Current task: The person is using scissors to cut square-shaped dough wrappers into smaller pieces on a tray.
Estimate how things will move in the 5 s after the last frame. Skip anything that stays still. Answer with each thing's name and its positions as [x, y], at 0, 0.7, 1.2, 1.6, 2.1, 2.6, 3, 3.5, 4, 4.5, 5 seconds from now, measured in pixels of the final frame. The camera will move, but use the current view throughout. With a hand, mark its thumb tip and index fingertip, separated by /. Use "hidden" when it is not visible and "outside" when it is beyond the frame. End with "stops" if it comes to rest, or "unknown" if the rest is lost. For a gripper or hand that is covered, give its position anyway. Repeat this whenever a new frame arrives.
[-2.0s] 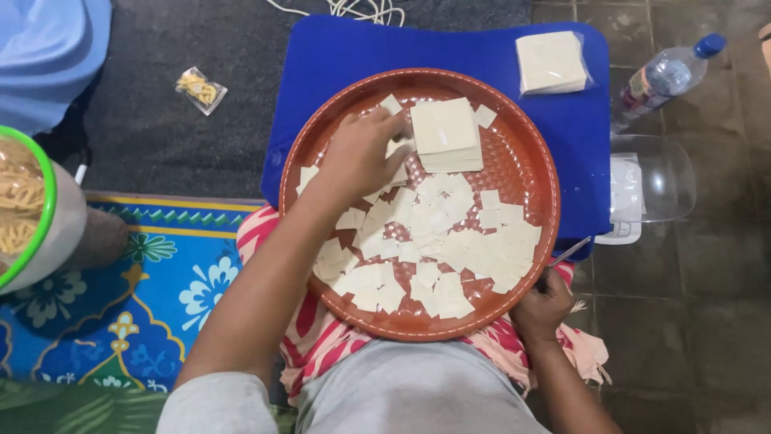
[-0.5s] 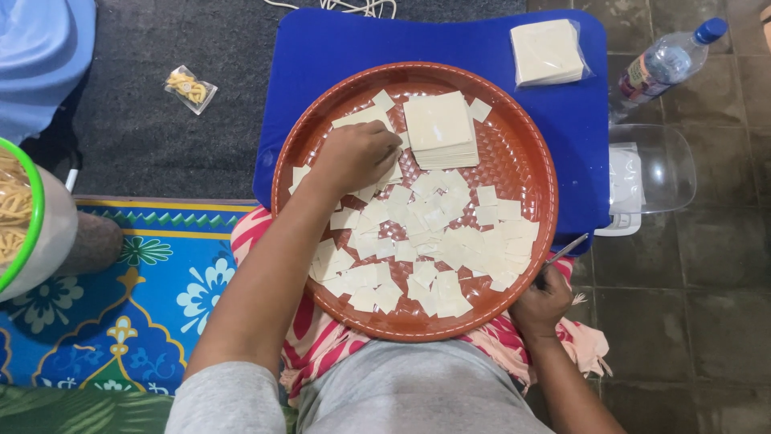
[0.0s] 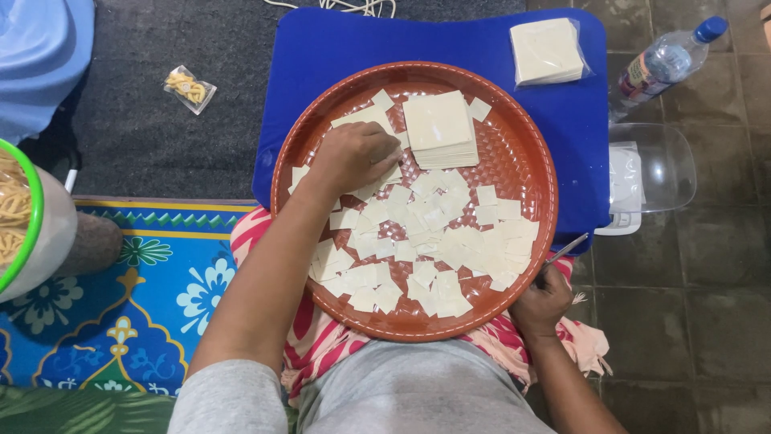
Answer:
black-handled metal scissors: [554, 259] [554, 258] [554, 259] [554, 260] [651, 302] [530, 246] [493, 264] [517, 232] [534, 210] [523, 206] [512, 213]
thin bunch of square dough wrappers: [369, 128] [369, 128] [368, 129] [374, 139] [392, 211] [415, 268] [428, 259] [429, 270] [451, 275] [444, 272] [433, 269]
left hand: [394, 156]/[396, 144] [393, 152]/[394, 144] [395, 152]/[392, 143] [374, 146]/[376, 126] [344, 198]/[343, 173] [366, 245]/[366, 226] [417, 273]/[417, 254] [420, 295]/[422, 255] [431, 321]/[441, 271] [432, 321]/[439, 275] [439, 333]/[427, 272]
right hand: [513, 260]/[524, 274] [515, 260]/[525, 275] [514, 262]/[524, 275] [515, 261]/[525, 275] [600, 273]/[587, 275] [461, 270]/[467, 260] [433, 272]/[446, 260] [449, 259]/[454, 253] [463, 250]/[471, 250] [456, 250]/[463, 249] [440, 250]/[450, 248]

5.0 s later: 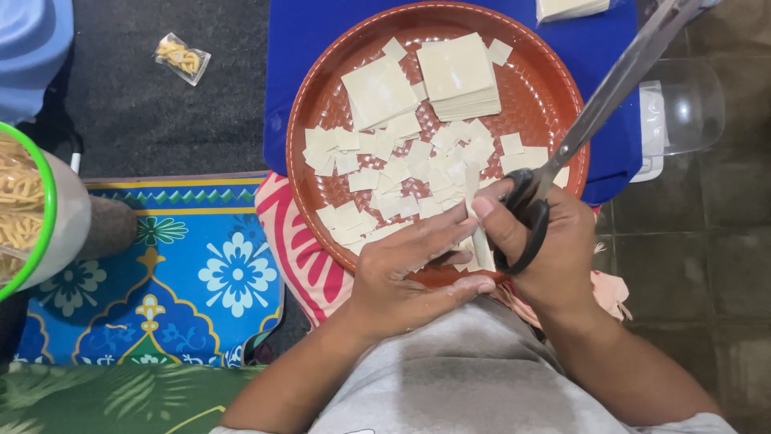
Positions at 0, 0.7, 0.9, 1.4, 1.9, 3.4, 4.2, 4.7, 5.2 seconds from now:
black-handled metal scissors: [561, 153] [523, 219] [559, 220] [521, 234] [566, 193] [565, 194] [564, 177] [555, 182] [596, 247]
thin bunch of square dough wrappers: [476, 219] [448, 232] [429, 248] [444, 242] [478, 233] [473, 251] [457, 218] [464, 245] [470, 256]
left hand: [484, 286]/[470, 223] [439, 232]/[440, 218] [437, 246]/[445, 238] [408, 211]/[418, 203] [481, 252]/[473, 238] [463, 251]/[465, 234] [427, 221]/[439, 172] [440, 236]/[449, 206] [462, 260]/[461, 244]
right hand: [480, 200]/[490, 198] [453, 239]/[469, 225] [465, 225]/[486, 190] [466, 271]/[472, 244] [495, 231]/[497, 211] [486, 236]/[495, 212] [494, 203]/[506, 188] [491, 232]/[502, 213] [496, 251]/[511, 231]

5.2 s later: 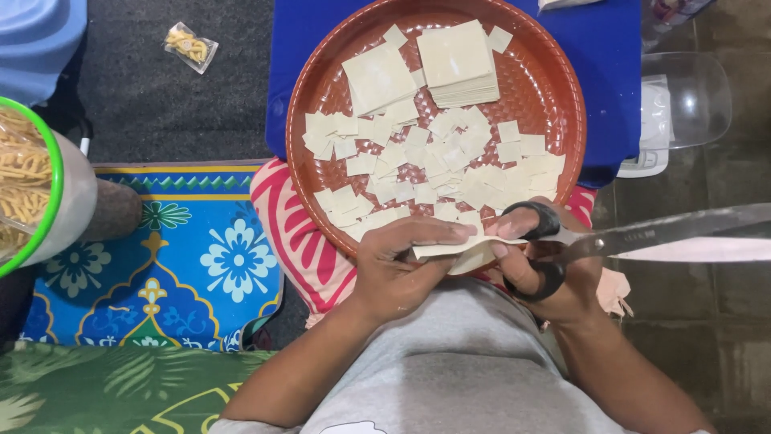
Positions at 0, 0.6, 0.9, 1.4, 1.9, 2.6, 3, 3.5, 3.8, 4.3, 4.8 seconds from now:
black-handled metal scissors: [594, 245] [600, 251] [611, 260] [636, 241] [640, 238] [570, 165] [558, 159] [565, 164] [516, 224] [459, 235] [466, 230]
thin bunch of square dough wrappers: [467, 251] [465, 256] [466, 255] [474, 251] [476, 259] [457, 208] [442, 191] [446, 191] [424, 147] [415, 105] [439, 128]
left hand: [459, 255]/[458, 238] [453, 251]/[455, 236] [457, 246]/[453, 237] [451, 248]/[452, 236] [459, 260]/[461, 254] [427, 202]/[437, 184] [408, 194]/[422, 176] [409, 195]/[428, 175] [365, 149]/[406, 121] [336, 121]/[407, 84] [370, 144]/[425, 115]
right hand: [494, 246]/[509, 227] [496, 257]/[507, 239] [501, 258]/[511, 240] [519, 244]/[532, 234] [520, 239]/[531, 227] [503, 206]/[511, 197] [495, 215]/[500, 207] [502, 215]/[506, 212] [481, 276]/[477, 263] [457, 314]/[459, 299] [455, 300]/[456, 288]

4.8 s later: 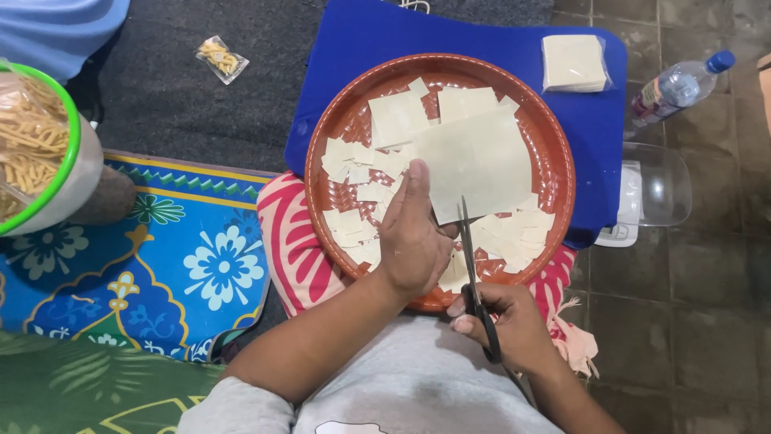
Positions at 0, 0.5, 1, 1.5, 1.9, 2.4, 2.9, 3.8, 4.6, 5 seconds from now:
black-handled metal scissors: [470, 263] [471, 261] [469, 261] [470, 260] [472, 257] [482, 256] [483, 258] [486, 261] [493, 266] [493, 266]
thin bunch of square dough wrappers: [472, 165] [475, 169] [480, 175] [483, 177] [487, 177] [499, 198] [502, 203] [507, 208] [516, 224] [518, 229]
left hand: [414, 168]/[459, 154] [417, 170]/[463, 157] [423, 177]/[461, 155] [424, 180]/[461, 161] [430, 179]/[468, 160] [443, 198]/[481, 192] [450, 202]/[488, 185] [457, 206]/[488, 167] [470, 223]/[491, 170] [471, 227]/[493, 175]
right hand: [454, 326]/[454, 317] [456, 326]/[455, 312] [454, 327]/[453, 317] [455, 327]/[459, 319] [455, 325]/[459, 318] [458, 317]/[461, 309] [461, 322]/[464, 309] [462, 323]/[465, 310] [466, 326]/[464, 288] [468, 324]/[467, 284]

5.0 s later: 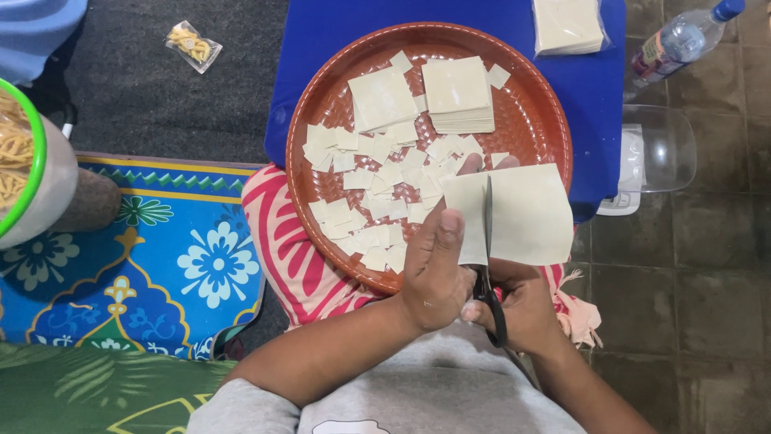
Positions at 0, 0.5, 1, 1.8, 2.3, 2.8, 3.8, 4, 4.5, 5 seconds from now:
black-handled metal scissors: [487, 251] [482, 247] [465, 232] [482, 258] [492, 258] [494, 252] [494, 241] [498, 241] [510, 243] [511, 243]
thin bunch of square dough wrappers: [510, 216] [499, 208] [468, 190] [434, 155] [464, 162] [474, 169] [480, 172] [486, 178] [500, 196] [502, 202]
left hand: [458, 217]/[481, 155] [442, 213]/[472, 169] [412, 182]/[459, 160] [430, 180]/[417, 114] [456, 190]/[450, 127] [467, 197]/[459, 135] [473, 201]/[466, 138] [480, 208]/[477, 143] [496, 223]/[494, 159] [496, 230]/[497, 166]
right hand: [462, 313]/[461, 270] [457, 308]/[470, 298] [453, 284]/[463, 294] [473, 328]/[470, 308] [475, 323]/[470, 298] [473, 319]/[470, 294] [469, 313]/[475, 300] [473, 313]/[477, 296] [480, 314]/[478, 282] [483, 315]/[485, 292]

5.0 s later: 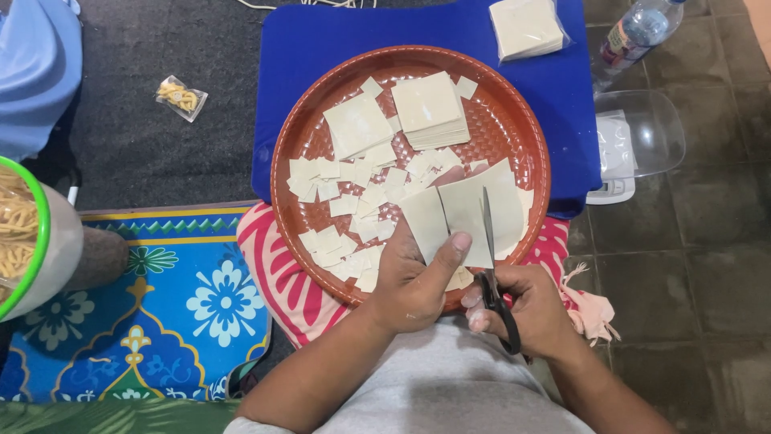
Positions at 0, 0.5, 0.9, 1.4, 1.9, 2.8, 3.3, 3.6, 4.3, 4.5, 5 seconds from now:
black-handled metal scissors: [490, 251] [483, 249] [476, 246] [435, 216] [481, 166] [636, 202] [549, 188] [476, 242] [489, 237] stops
thin bunch of square dough wrappers: [465, 217] [453, 216] [444, 218] [416, 201] [432, 230] [485, 185] [426, 158] [409, 142] [448, 178] [450, 182] [458, 195]
left hand: [463, 245]/[455, 183] [454, 244]/[446, 181] [444, 242]/[440, 184] [397, 179]/[407, 165] [434, 210]/[424, 173] [454, 218]/[471, 175] [393, 172]/[431, 123] [373, 158]/[414, 97] [416, 192]/[460, 149] [419, 195]/[464, 154] [430, 203]/[474, 165]
right hand: [470, 326]/[472, 303] [464, 319]/[473, 311] [458, 311]/[469, 310] [450, 283]/[466, 294] [452, 213]/[468, 215] [516, 188]/[529, 189] [472, 241]/[476, 226] [453, 308]/[458, 290] [462, 305]/[463, 282] stops

